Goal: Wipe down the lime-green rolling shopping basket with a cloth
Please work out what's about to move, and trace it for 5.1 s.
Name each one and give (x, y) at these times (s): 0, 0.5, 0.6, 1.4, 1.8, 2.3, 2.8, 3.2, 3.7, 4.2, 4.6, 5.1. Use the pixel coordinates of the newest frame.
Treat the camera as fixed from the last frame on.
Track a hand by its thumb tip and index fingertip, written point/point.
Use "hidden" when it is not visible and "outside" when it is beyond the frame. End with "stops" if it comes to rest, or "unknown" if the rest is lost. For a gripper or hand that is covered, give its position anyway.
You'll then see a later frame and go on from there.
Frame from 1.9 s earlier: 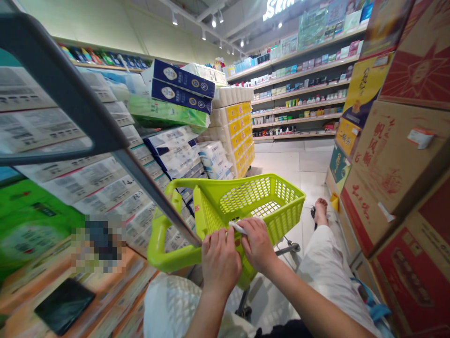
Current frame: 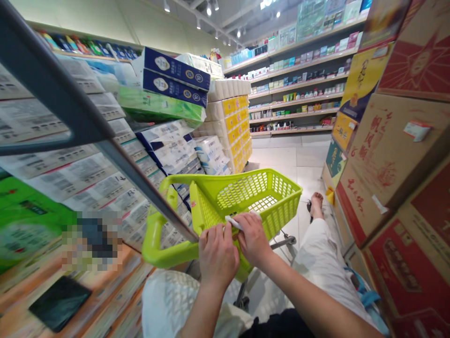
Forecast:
small white cloth: (235, 223) (235, 222) (245, 217) (235, 222) (245, 217) (249, 216) (252, 214) (250, 216) (249, 215) (245, 218) (238, 221) (241, 221)
left hand: (228, 243)/(231, 224) (228, 243)/(230, 225) (228, 243)/(230, 224) (228, 243)/(230, 224) (228, 243)/(231, 224) (228, 243)/(231, 224) (230, 243)/(231, 225) (230, 243)/(231, 224) (230, 243)/(231, 225) (229, 243)/(231, 225) (233, 242)/(233, 223) (237, 242)/(237, 222)
right hand: (242, 232)/(231, 222) (243, 230)/(233, 222) (251, 223)/(242, 217) (243, 231)/(232, 223) (252, 223)/(242, 218) (256, 221)/(246, 215) (258, 220)/(248, 213) (257, 220)/(247, 214) (257, 221)/(246, 214) (253, 224)/(242, 216) (245, 229)/(234, 220) (249, 227)/(238, 218)

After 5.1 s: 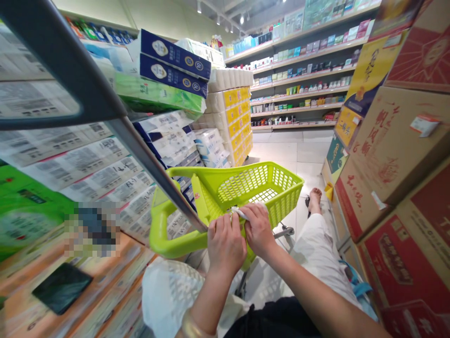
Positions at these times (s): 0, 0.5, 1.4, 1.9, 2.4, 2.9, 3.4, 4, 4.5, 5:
small white cloth: (240, 213) (240, 213) (248, 206) (257, 205) (261, 203) (245, 205) (257, 205) (252, 207) (262, 205) (259, 209)
left hand: (236, 234)/(236, 214) (237, 234)/(237, 215) (226, 227)/(229, 212) (223, 225)/(227, 212) (222, 219)/(223, 209) (237, 222)/(237, 201) (241, 225)/(241, 206) (235, 226)/(235, 208) stops
right hand: (248, 219)/(237, 211) (248, 219)/(237, 211) (253, 212)/(245, 204) (262, 210)/(253, 203) (268, 208)/(259, 201) (251, 214)/(242, 204) (262, 211)/(254, 202) (257, 214)/(248, 205) (267, 211)/(259, 203) (265, 213)/(256, 206)

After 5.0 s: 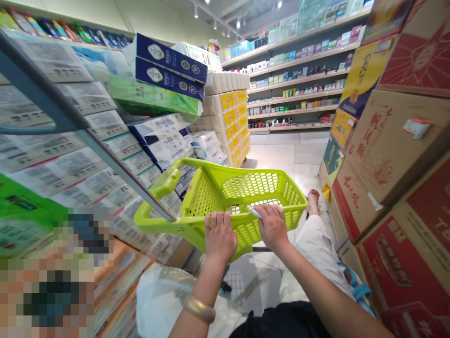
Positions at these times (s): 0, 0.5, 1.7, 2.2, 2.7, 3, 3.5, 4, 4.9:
small white cloth: (256, 212) (242, 215) (242, 214) (264, 210) (253, 211) (250, 211) (265, 210) (247, 214) (269, 209)
right hand: (262, 217)/(253, 209) (248, 220)/(237, 213) (249, 221)/(239, 212) (269, 215)/(261, 208) (259, 217)/(250, 209) (254, 218)/(247, 209) (270, 215)/(261, 206) (254, 221)/(245, 211) (274, 214)/(266, 205)

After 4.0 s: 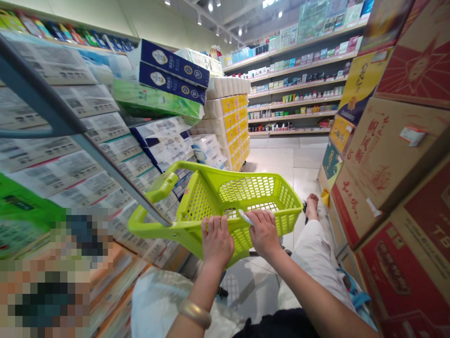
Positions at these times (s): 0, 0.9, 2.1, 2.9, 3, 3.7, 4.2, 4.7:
small white cloth: (247, 218) (268, 213) (267, 214) (268, 211) (256, 214) (254, 214) (271, 211) (265, 214)
right hand: (254, 226)/(244, 215) (273, 218)/(266, 209) (270, 218)/(262, 211) (271, 217)/(264, 210) (261, 220)/(253, 213) (259, 220)/(250, 213) (276, 215)/(268, 209) (269, 219)/(260, 211)

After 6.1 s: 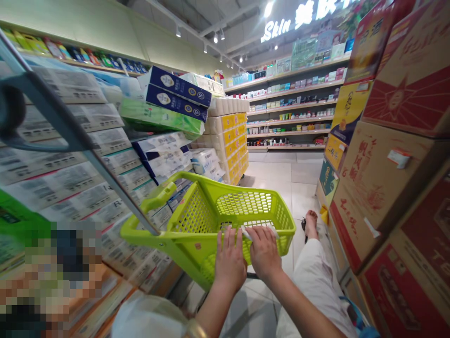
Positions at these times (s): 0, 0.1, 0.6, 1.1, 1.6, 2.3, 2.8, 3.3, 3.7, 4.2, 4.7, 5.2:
small white cloth: (250, 232) (251, 231) (254, 232) (269, 234) (260, 234) (267, 232) (245, 234) (245, 232) (269, 231) (248, 233) (242, 234) (266, 231)
right hand: (256, 240)/(246, 230) (257, 240)/(246, 230) (259, 241)/(250, 230) (275, 240)/(266, 228) (268, 242)/(258, 230) (273, 240)/(264, 229) (253, 243)/(241, 232) (251, 240)/(242, 229) (276, 240)/(267, 228) (256, 242)/(245, 231) (248, 241)/(238, 230) (270, 238)/(262, 227)

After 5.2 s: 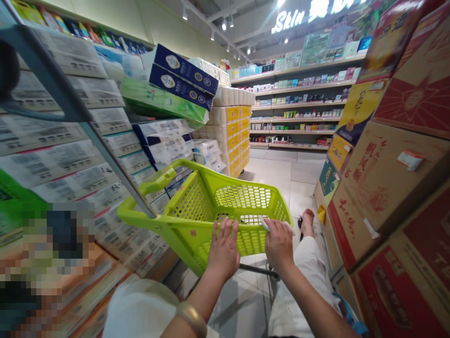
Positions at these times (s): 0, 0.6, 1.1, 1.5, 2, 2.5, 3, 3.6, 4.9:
lime-green rolling shopping basket: (214, 215) (214, 214) (214, 215) (217, 214) (229, 209) (236, 206) (240, 204) (239, 204) (249, 199)
small white cloth: (266, 224) (271, 225) (271, 227) (277, 235) (259, 253) (270, 241) (255, 244) (252, 251) (252, 244)
left hand: (235, 249)/(238, 222) (235, 249)/(238, 222) (234, 250)/(237, 223) (229, 250)/(236, 224) (215, 241)/(221, 215) (238, 270)/(243, 246) (235, 257)/(235, 242) (229, 259)/(232, 244) (243, 252)/(243, 238)
right hand: (270, 231)/(261, 221) (276, 231)/(268, 221) (276, 233)/(267, 223) (284, 242)/(274, 230) (271, 261)/(257, 244) (279, 247)/(267, 234) (260, 251)/(249, 241) (257, 259)/(245, 247) (256, 252)/(247, 242)

